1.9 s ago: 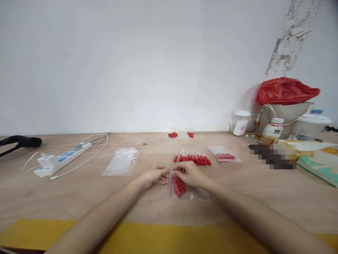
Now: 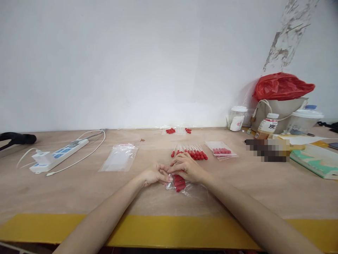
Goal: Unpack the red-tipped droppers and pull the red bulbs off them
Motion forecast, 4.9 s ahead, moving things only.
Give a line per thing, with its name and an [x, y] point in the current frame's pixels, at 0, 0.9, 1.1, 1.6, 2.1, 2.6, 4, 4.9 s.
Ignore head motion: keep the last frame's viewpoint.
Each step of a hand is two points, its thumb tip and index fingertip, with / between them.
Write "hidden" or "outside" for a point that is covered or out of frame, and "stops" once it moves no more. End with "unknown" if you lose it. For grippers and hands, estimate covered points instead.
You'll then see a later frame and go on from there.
clear zip bag: [182, 185] [181, 186] [183, 190] [184, 191] [185, 194] [184, 192] [178, 175] [179, 174]
left hand: [173, 179]/[173, 175] [170, 174]/[170, 171] [170, 175]/[170, 171] [170, 173]/[171, 172] [171, 178]/[172, 171] [171, 176]/[170, 170] [168, 175]/[171, 171] [173, 174]/[169, 170]
right hand: [173, 171]/[168, 173] [174, 171]/[170, 172] [175, 169]/[172, 171] [175, 171]/[172, 171] [171, 180]/[171, 176] [171, 175]/[172, 176] [190, 184]/[191, 173] [190, 183]/[191, 175]

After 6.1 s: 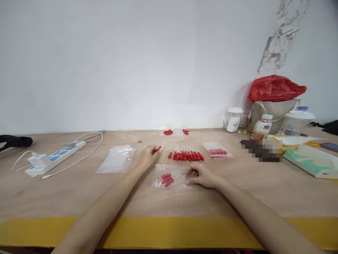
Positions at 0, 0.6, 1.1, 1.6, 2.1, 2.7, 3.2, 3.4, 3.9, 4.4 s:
small bunch of red-tipped droppers: [158, 150] [168, 155] stops
small bunch of red-tipped droppers: [171, 178] [171, 178] [171, 178] [171, 178] [169, 173] [167, 176] [166, 177] [166, 180] [165, 177] [164, 176]
left hand: [160, 152]/[159, 153] [164, 155]/[162, 154] [162, 177]/[164, 173] [169, 184]/[172, 173] [168, 178]/[172, 172] [164, 177]/[172, 174] [163, 178]/[171, 174] [160, 177]/[170, 175] [161, 180]/[172, 176] [160, 176]/[168, 176]

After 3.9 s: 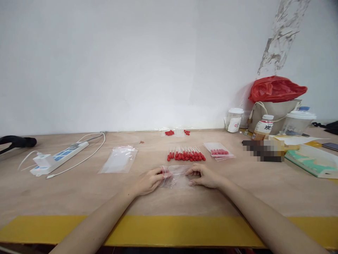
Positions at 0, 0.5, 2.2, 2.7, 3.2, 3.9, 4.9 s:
clear zip bag: [178, 176] [178, 175] [176, 177] [177, 176] [177, 178] [175, 182] [122, 158]
small bunch of red-tipped droppers: [167, 176] [166, 175] [160, 149] [165, 156] stops
left hand: [164, 179]/[174, 176] [163, 176]/[171, 176] [159, 153]/[162, 155] [167, 154]/[166, 153] [156, 154]/[160, 155] [167, 178]/[167, 167] [117, 157]/[109, 152]
right hand: [190, 185]/[186, 176] [190, 184]/[187, 176] [191, 186]/[187, 177] [192, 186]/[188, 177] [192, 186]/[187, 177] [193, 188]/[183, 181] [222, 150]/[230, 153]

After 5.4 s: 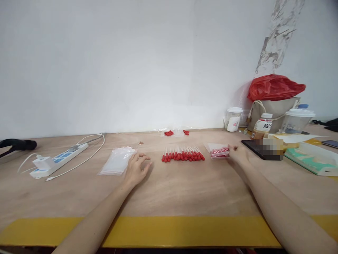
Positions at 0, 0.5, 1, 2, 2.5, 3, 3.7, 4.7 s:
clear zip bag: [218, 150] [193, 147] [170, 178] [181, 173] [184, 179] [181, 183] [181, 176] [182, 175]
left hand: [150, 163]/[150, 159] [169, 162]/[173, 164] [169, 175]/[171, 172] [171, 173]/[169, 170] [171, 175]/[172, 171] [173, 172]/[168, 173] [169, 172]/[170, 172] [175, 178]/[171, 171]
right hand: [229, 146]/[230, 151] [206, 147]/[204, 151] [178, 180]/[186, 182] [180, 181]/[174, 176] [172, 170]/[163, 171] [172, 169]/[168, 173] [182, 177]/[181, 170] [186, 176]/[188, 172]

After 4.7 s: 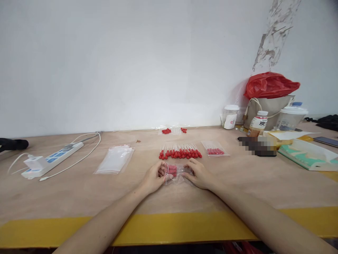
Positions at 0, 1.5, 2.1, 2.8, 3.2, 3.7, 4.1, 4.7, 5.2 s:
small bunch of red-tipped droppers: [169, 169] [151, 153] [157, 155] stops
small bunch of red-tipped droppers: hidden [176, 172] [176, 172] [173, 173] [173, 173] [170, 172] [169, 173] [165, 169] [128, 151]
left hand: [172, 176]/[169, 169] [154, 155]/[151, 155] [159, 164]/[158, 163] [173, 176]/[171, 175] [171, 175]/[171, 175] [170, 173]/[173, 173] [170, 175]/[172, 174] [165, 173]/[168, 168] [133, 154]/[133, 150]

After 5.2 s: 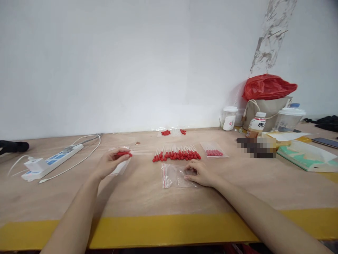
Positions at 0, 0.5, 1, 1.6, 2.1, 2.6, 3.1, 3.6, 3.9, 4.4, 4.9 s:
clear zip bag: [178, 176] [178, 176] [177, 176] [177, 177] [172, 179] [141, 166] [115, 161] [111, 163] stops
clear zip bag: [213, 150] [213, 150] [213, 150] [213, 150] [213, 150] [213, 150] [213, 150] [221, 158] [204, 180] [181, 171] [175, 176]
small bunch of red-tipped droppers: [127, 153] [166, 150] [164, 154] [161, 155] stops
left hand: [132, 156]/[133, 152] [164, 150]/[168, 151] [165, 153]/[167, 154] [167, 161]/[165, 159] [167, 173]/[165, 172] [135, 169]/[131, 156] [106, 164]/[98, 160] [160, 175]/[160, 173] [185, 181]/[184, 181] [175, 171]/[170, 167] [169, 176]/[165, 174]
right hand: [186, 178]/[185, 172] [186, 179]/[185, 172] [185, 178]/[185, 172] [185, 178]/[185, 172] [183, 189]/[175, 175] [186, 175]/[182, 169] unknown

